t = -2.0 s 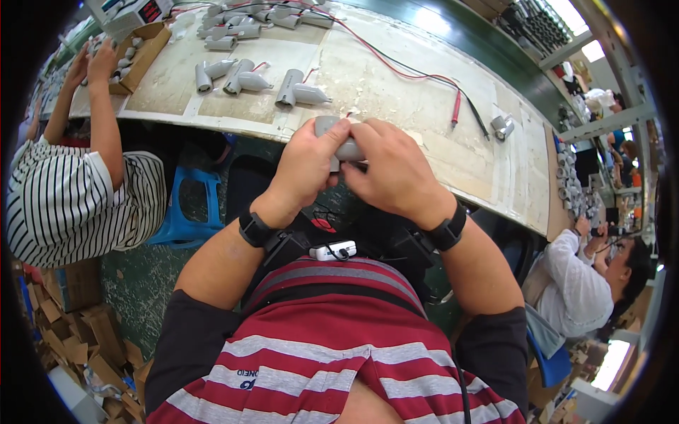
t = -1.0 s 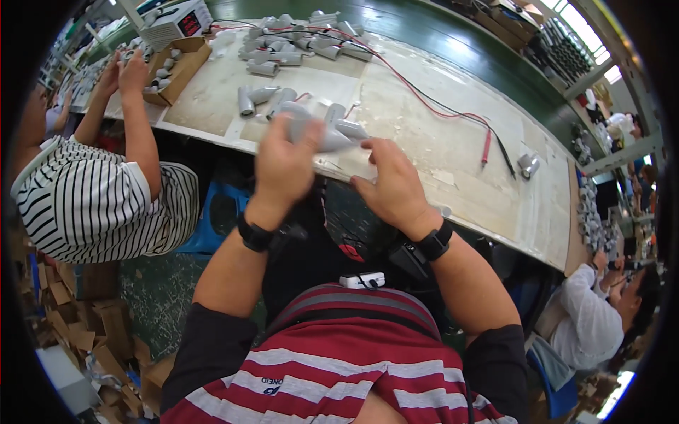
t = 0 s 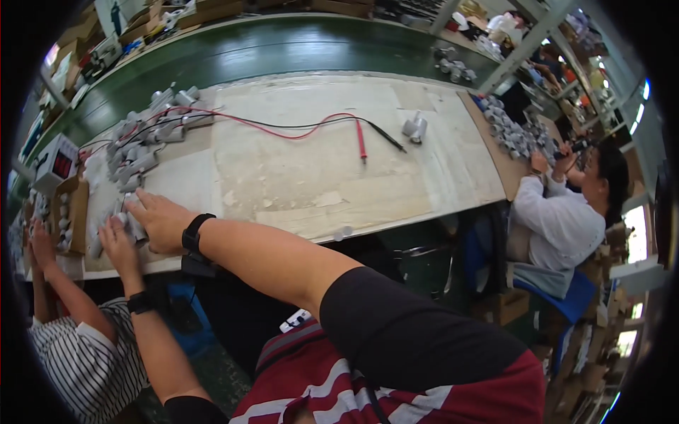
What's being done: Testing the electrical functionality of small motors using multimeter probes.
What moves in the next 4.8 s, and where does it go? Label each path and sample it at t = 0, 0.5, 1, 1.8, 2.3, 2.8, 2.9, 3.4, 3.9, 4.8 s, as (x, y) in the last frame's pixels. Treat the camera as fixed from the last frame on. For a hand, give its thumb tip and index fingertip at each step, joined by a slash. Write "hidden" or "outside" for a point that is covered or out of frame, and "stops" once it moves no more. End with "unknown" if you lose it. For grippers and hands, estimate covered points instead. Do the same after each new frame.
gray motor housing: (415, 128) (415, 128) (410, 126) (427, 142) (421, 146) stops
bunch of gray motor housings: (456, 70) (456, 70) (456, 70) (456, 70) (456, 70) (374, 45) (369, 46) (385, 110) (417, 139) (417, 139)
gray motor housing: hidden hidden hidden hidden hidden hidden hidden (369, 40) (363, 36) (393, 116)
left hand: (115, 219)/(109, 216) (110, 233)/(105, 227) (241, 213)/(234, 201) (192, 170)/(181, 150) (301, 209)/(286, 181) (302, 219)/(286, 189) (303, 221)/(287, 190) (304, 216)/(288, 188) (306, 222)/(289, 190) (308, 220)/(292, 191)
right hand: (146, 239)/(128, 211) (271, 201)/(267, 167) (410, 140)/(417, 114) (424, 155)/(427, 117) (411, 102)/(417, 78) (369, 60)/(373, 44) (365, 59)/(365, 44) (384, 115)/(371, 95) (353, 42)/(371, 39) (323, 42)/(331, 30)

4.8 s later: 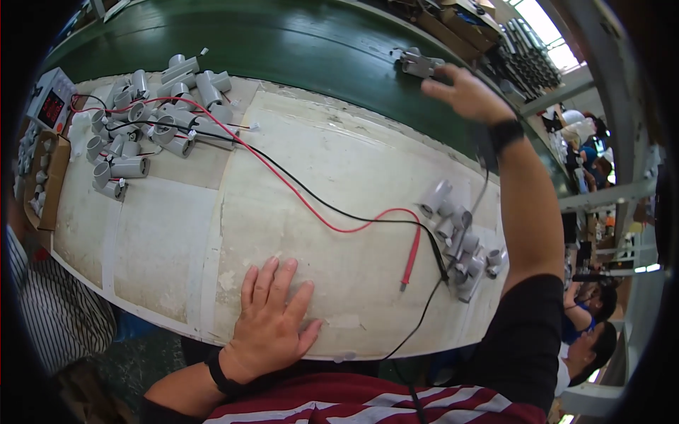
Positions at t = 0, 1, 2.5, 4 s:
red and black test probes: (424, 258) (424, 258) (358, 346) (407, 290)
gray motor housing: hidden hidden (362, 302) (268, 282)
left hand: (314, 325)/(308, 289) (314, 318)/(312, 284) (322, 310)/(340, 312) (276, 283)/(257, 252)
right hand: (424, 89)/(437, 72) (414, 155)/(424, 132) (341, 333)/(359, 323) (384, 298)/(388, 295)

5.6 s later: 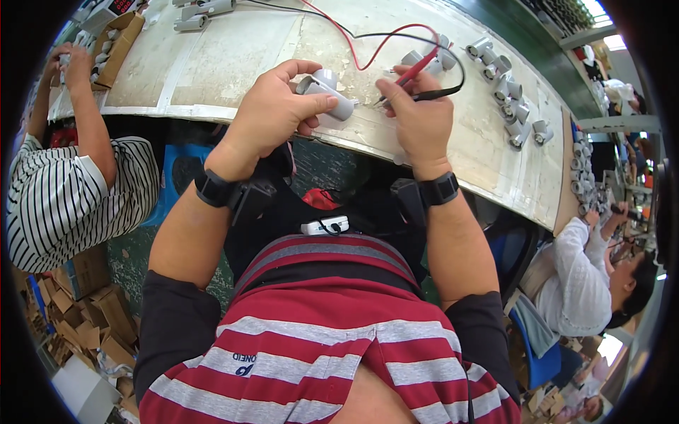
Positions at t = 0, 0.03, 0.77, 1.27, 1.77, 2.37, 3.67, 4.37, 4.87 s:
red and black test probes: (416, 85) (413, 84) (394, 87) hidden hidden (391, 87) (505, 45) (399, 74) (388, 77)
gray motor housing: (325, 96) (325, 98) (323, 110) (329, 107) (326, 106) (324, 104) (246, 38) stops
gray motor housing: (419, 64) (419, 64) (419, 64) (419, 64) (419, 64) (419, 64) (446, 54) (323, 93) (324, 94)
left hand: (333, 102)/(325, 77) (333, 103)/(323, 77) (333, 119)/(317, 90) (338, 123)/(329, 79) (336, 124)/(330, 78) (333, 121)/(327, 77) (424, 73)/(418, 68) (328, 101)/(323, 69) (332, 103)/(325, 70)
right hand: (387, 81)/(389, 81) (384, 82)/(386, 81) (358, 84)/(363, 87) unknown

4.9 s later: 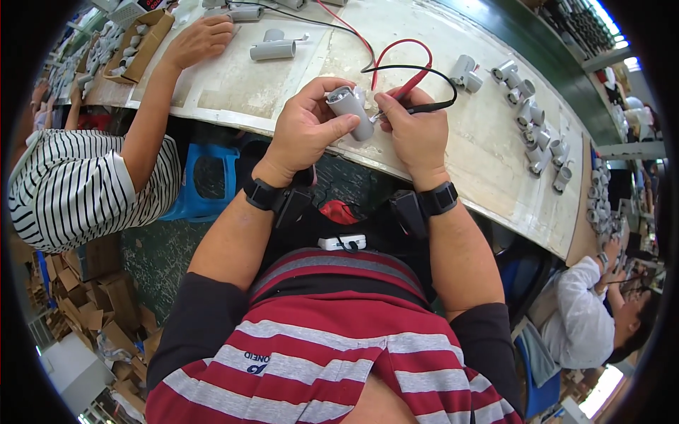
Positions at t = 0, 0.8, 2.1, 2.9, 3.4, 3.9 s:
red and black test probes: (414, 96) (413, 107) (415, 90) (475, 87) (543, 64) (542, 97)
gray motor housing: (350, 111) (356, 111) (363, 102) (294, 65) (216, 62) (216, 62)
left hand: (357, 120)/(352, 86) (362, 123)/(361, 91) (375, 116)/(374, 80) (307, 78)/(287, 50) (377, 70)/(368, 47) (458, 84)/(458, 69)
right hand: (379, 96)/(382, 98) (385, 103)/(389, 107) (394, 87)/(397, 90) (442, 79)/(441, 81) (519, 60)/(525, 66) (515, 88)/(519, 91)

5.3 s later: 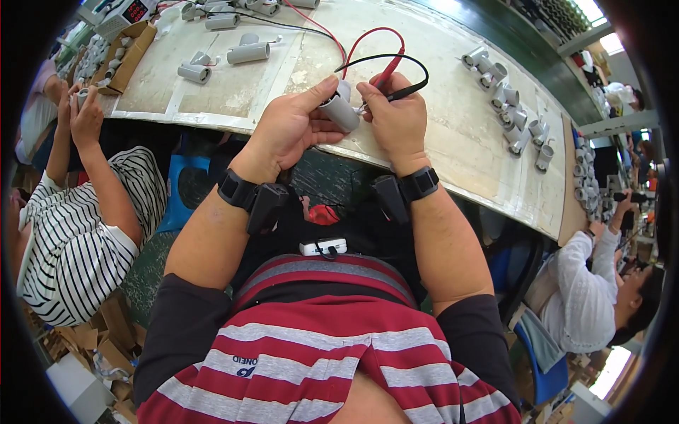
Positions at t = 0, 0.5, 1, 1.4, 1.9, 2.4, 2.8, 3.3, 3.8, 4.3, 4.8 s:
red and black test probes: (390, 87) (391, 86) (394, 84) (393, 83) (440, 49) (539, 41) (538, 38) (483, 63) (402, 84) (388, 87) (382, 82)
gray motor housing: (339, 108) (339, 109) (342, 109) (342, 109) (274, 83) (237, 74) stops
gray motor housing: (475, 57) (475, 57) (475, 57) (475, 57) (475, 57) (475, 57) (483, 72) (376, 53) (332, 78) (332, 86) (325, 85)
left hand: (328, 78)/(343, 96) (330, 80)/(345, 99) (331, 82)/(346, 99) (333, 79)/(347, 99) (267, 74)/(276, 70) (353, 72)/(356, 57) (463, 64)/(466, 53) (381, 68)/(377, 58) (340, 90)/(327, 73) (344, 100)/(325, 85) (342, 99)/(326, 84)
right hand: (360, 85)/(367, 87) (361, 85)/(368, 89) (362, 86)/(369, 89) (362, 84)/(368, 89) (410, 45)/(413, 51) (513, 43)/(520, 50) (514, 42)/(520, 39) (453, 54)/(452, 57) (373, 77)/(376, 80) (356, 84)/(362, 87) (354, 82)/(360, 87)

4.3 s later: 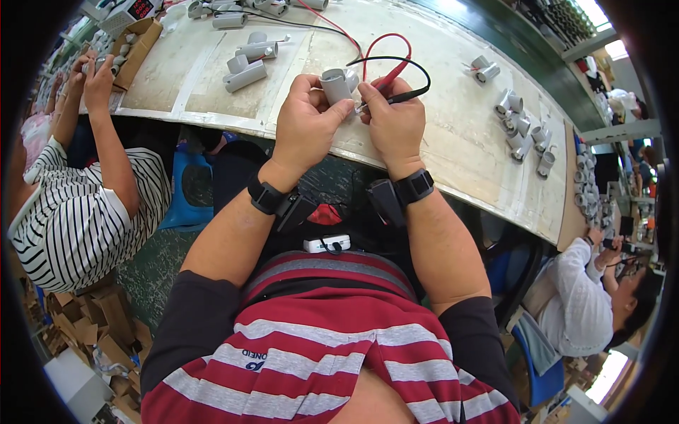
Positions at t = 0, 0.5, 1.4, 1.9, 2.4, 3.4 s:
red and black test probes: (394, 89) (388, 84) (396, 91) (398, 92) (413, 88) (537, 27)
gray motor housing: (338, 86) (333, 86) (340, 91) (338, 90) (304, 72) (213, 59)
gray motor housing: (485, 69) (485, 69) (485, 69) (485, 69) (485, 69) (497, 59)
left hand: (350, 101)/(332, 86) (348, 100)/(332, 85) (350, 107)/(326, 73) (350, 102)/(324, 71) (322, 82)/(305, 52) (492, 80)/(484, 65)
right hand: (362, 85)/(368, 89) (360, 84)/(366, 89) (373, 87)/(376, 91) (372, 88)/(375, 92) (388, 77)/(388, 81) (514, 30)/(524, 31)

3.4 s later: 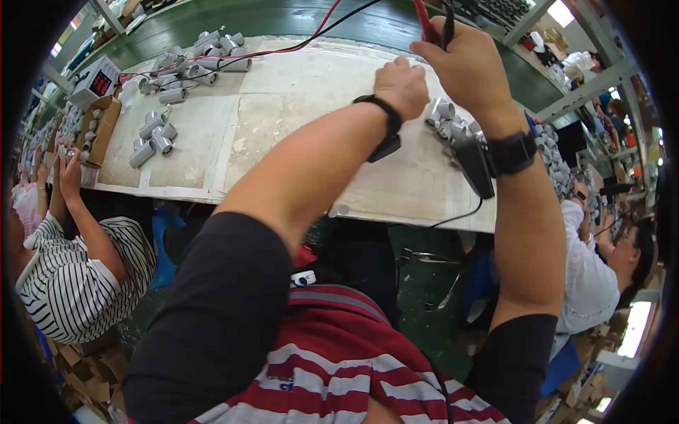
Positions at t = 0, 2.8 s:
red and black test probes: (436, 28) (310, 127)
gray motor housing: (418, 72) (246, 154)
left hand: (419, 94)/(410, 81) (273, 161)/(265, 127)
right hand: (411, 42)/(425, 38) (282, 132)/(290, 133)

